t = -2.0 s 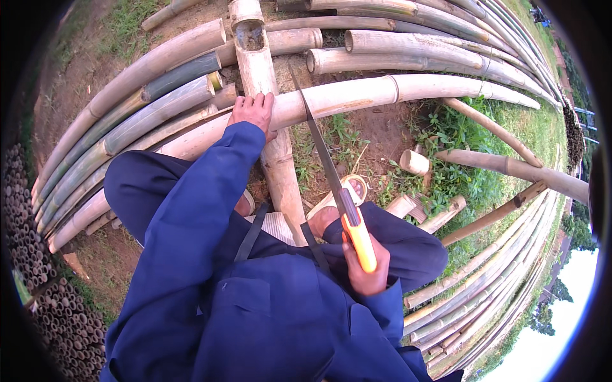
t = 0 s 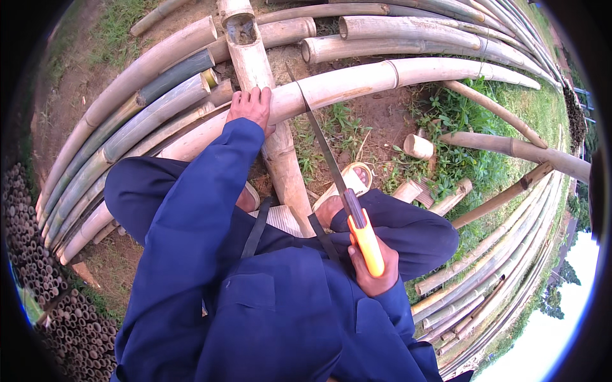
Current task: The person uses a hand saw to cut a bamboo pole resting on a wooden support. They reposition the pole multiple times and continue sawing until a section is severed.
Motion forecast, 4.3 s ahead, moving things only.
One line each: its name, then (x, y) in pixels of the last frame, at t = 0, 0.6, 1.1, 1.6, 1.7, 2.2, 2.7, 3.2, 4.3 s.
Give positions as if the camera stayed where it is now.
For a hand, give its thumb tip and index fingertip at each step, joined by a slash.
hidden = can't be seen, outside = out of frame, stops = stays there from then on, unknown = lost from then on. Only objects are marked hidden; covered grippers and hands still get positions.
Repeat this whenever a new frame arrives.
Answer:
hand saw with orange handle: (340, 186) (333, 161) (325, 138) (319, 125) (332, 161) (336, 181) (337, 175) (324, 145) (329, 161)
right hand: (353, 245)/(355, 232) (341, 214)/(343, 209) (333, 190)/(335, 188) (329, 178)/(330, 176) (342, 215)/(342, 209) (343, 240)/(345, 226) (344, 218)/(343, 212) (330, 196)/(332, 189) (333, 213)/(334, 211)

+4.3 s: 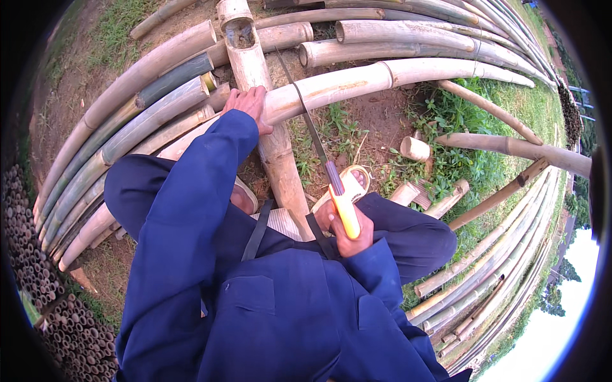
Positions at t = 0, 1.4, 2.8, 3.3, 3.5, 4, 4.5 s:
hand saw with orange handle: (326, 162) (319, 128) (313, 126) (315, 133) (322, 131) (370, 116) (333, 143)
thick pale bamboo pole section: (186, 145) (176, 150) (177, 149) (152, 161) (160, 152) (141, 151) (170, 134)
left hand: (266, 126)/(261, 94) (269, 130)/(262, 98) (258, 130)/(256, 96) (254, 130)/(252, 96) (255, 129)/(254, 89) (246, 115)/(243, 77) (238, 112)/(239, 74)
right hand: (331, 214)/(332, 212) (333, 181)/(334, 179) (319, 181)/(321, 178) (323, 191)/(325, 185) (332, 191)/(335, 183) (366, 198)/(368, 179) (334, 213)/(336, 202)

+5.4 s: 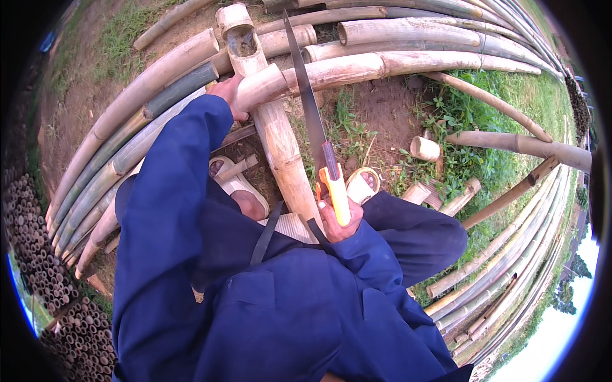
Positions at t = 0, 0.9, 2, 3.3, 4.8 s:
hand saw with orange handle: (318, 134) (301, 112) (303, 101) (449, 201) (398, 139)
thick pale bamboo pole section: (134, 172) (113, 212) (106, 222) (172, 145) (113, 233)
long pale bamboo pole: (416, 62) (411, 62) (411, 61) (451, 64) (430, 66)
right hand: (323, 206)/(324, 201) (302, 175)/(306, 165) (293, 169)/(295, 167) (473, 270)/(485, 263) (424, 233)/(433, 216)

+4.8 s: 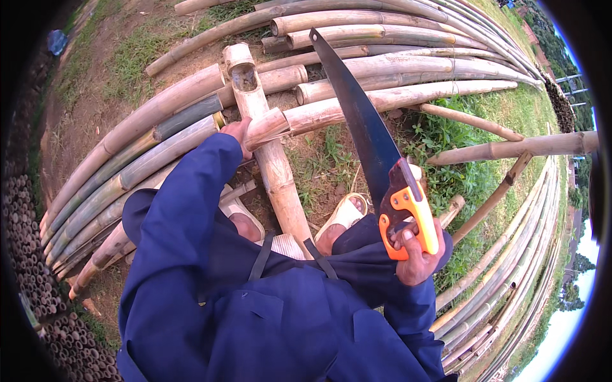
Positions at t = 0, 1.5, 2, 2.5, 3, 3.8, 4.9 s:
hand saw with orange handle: (377, 153) (303, 131) (300, 129) (306, 127) (303, 129) (303, 137) (304, 148)
long pale bamboo pole: (406, 95) (393, 95) stops
right hand: (408, 231)/(414, 215) (301, 182)/(302, 183) (296, 183)/(298, 179) (305, 188)/(307, 182) (304, 186)/(304, 179) (309, 196)/(308, 193) (307, 212)/(308, 207)

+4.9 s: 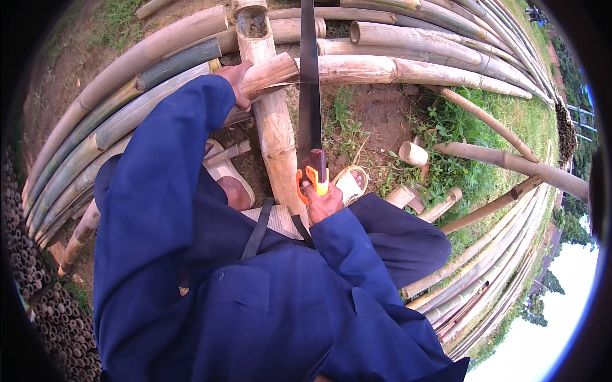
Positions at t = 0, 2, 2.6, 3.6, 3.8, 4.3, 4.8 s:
hand saw with orange handle: (310, 110) (472, 162) hidden hidden hidden hidden hidden
thick pale bamboo pole section: (88, 222) (94, 218) (106, 222) (139, 196) (151, 176) (149, 171) (138, 104)
left hand: (246, 107)/(251, 67) (247, 112)/(250, 71) (243, 126)/(243, 80) (121, 228)/(137, 228) (115, 212)/(136, 208) (107, 196)/(115, 187) (81, 129)/(92, 125)
right hand: (304, 183)/(305, 176) (477, 217)/(482, 222) (381, 237)/(387, 236) (302, 114)/(282, 80) (309, 100)/(287, 67) (321, 85)/(308, 47) (339, 88)/(337, 47)

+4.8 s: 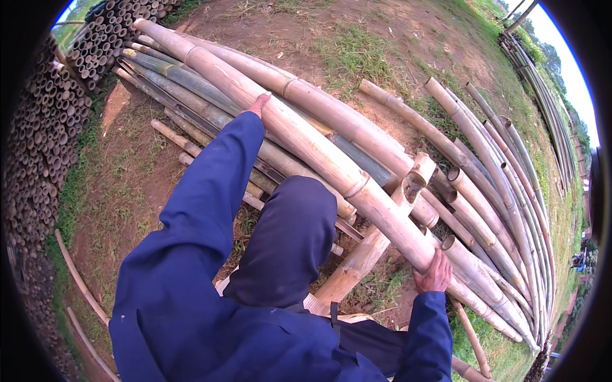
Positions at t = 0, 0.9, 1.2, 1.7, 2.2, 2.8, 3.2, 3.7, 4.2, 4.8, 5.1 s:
thick pale bamboo pole section: (301, 138) (333, 75) (311, 72) stops
thin split bamboo strip: (186, 113) (186, 113) (186, 113) (186, 113) (186, 113) (218, 153) (209, 158) (208, 163) (203, 170) (216, 194) (266, 223)
left hand: (259, 94)/(261, 101) (201, 142)/(199, 134) (245, 144)/(246, 152) (381, 182)/(380, 172) (340, 230)/(343, 225) (345, 228)/(349, 222) (332, 237)/(334, 231) (319, 238)/(316, 221) (322, 226)/(315, 216) (333, 243)/(332, 226) (396, 249)/(404, 239)
right hand: (415, 267)/(437, 245) (417, 133)/(426, 122) (445, 170)/(448, 171) (439, 301)/(444, 295) (443, 314)/(447, 308) (445, 297)/(449, 291) (404, 282)/(413, 269) (370, 258)/(371, 257) (380, 251)/(381, 250) (359, 274)/(364, 268) (399, 309)/(414, 294)

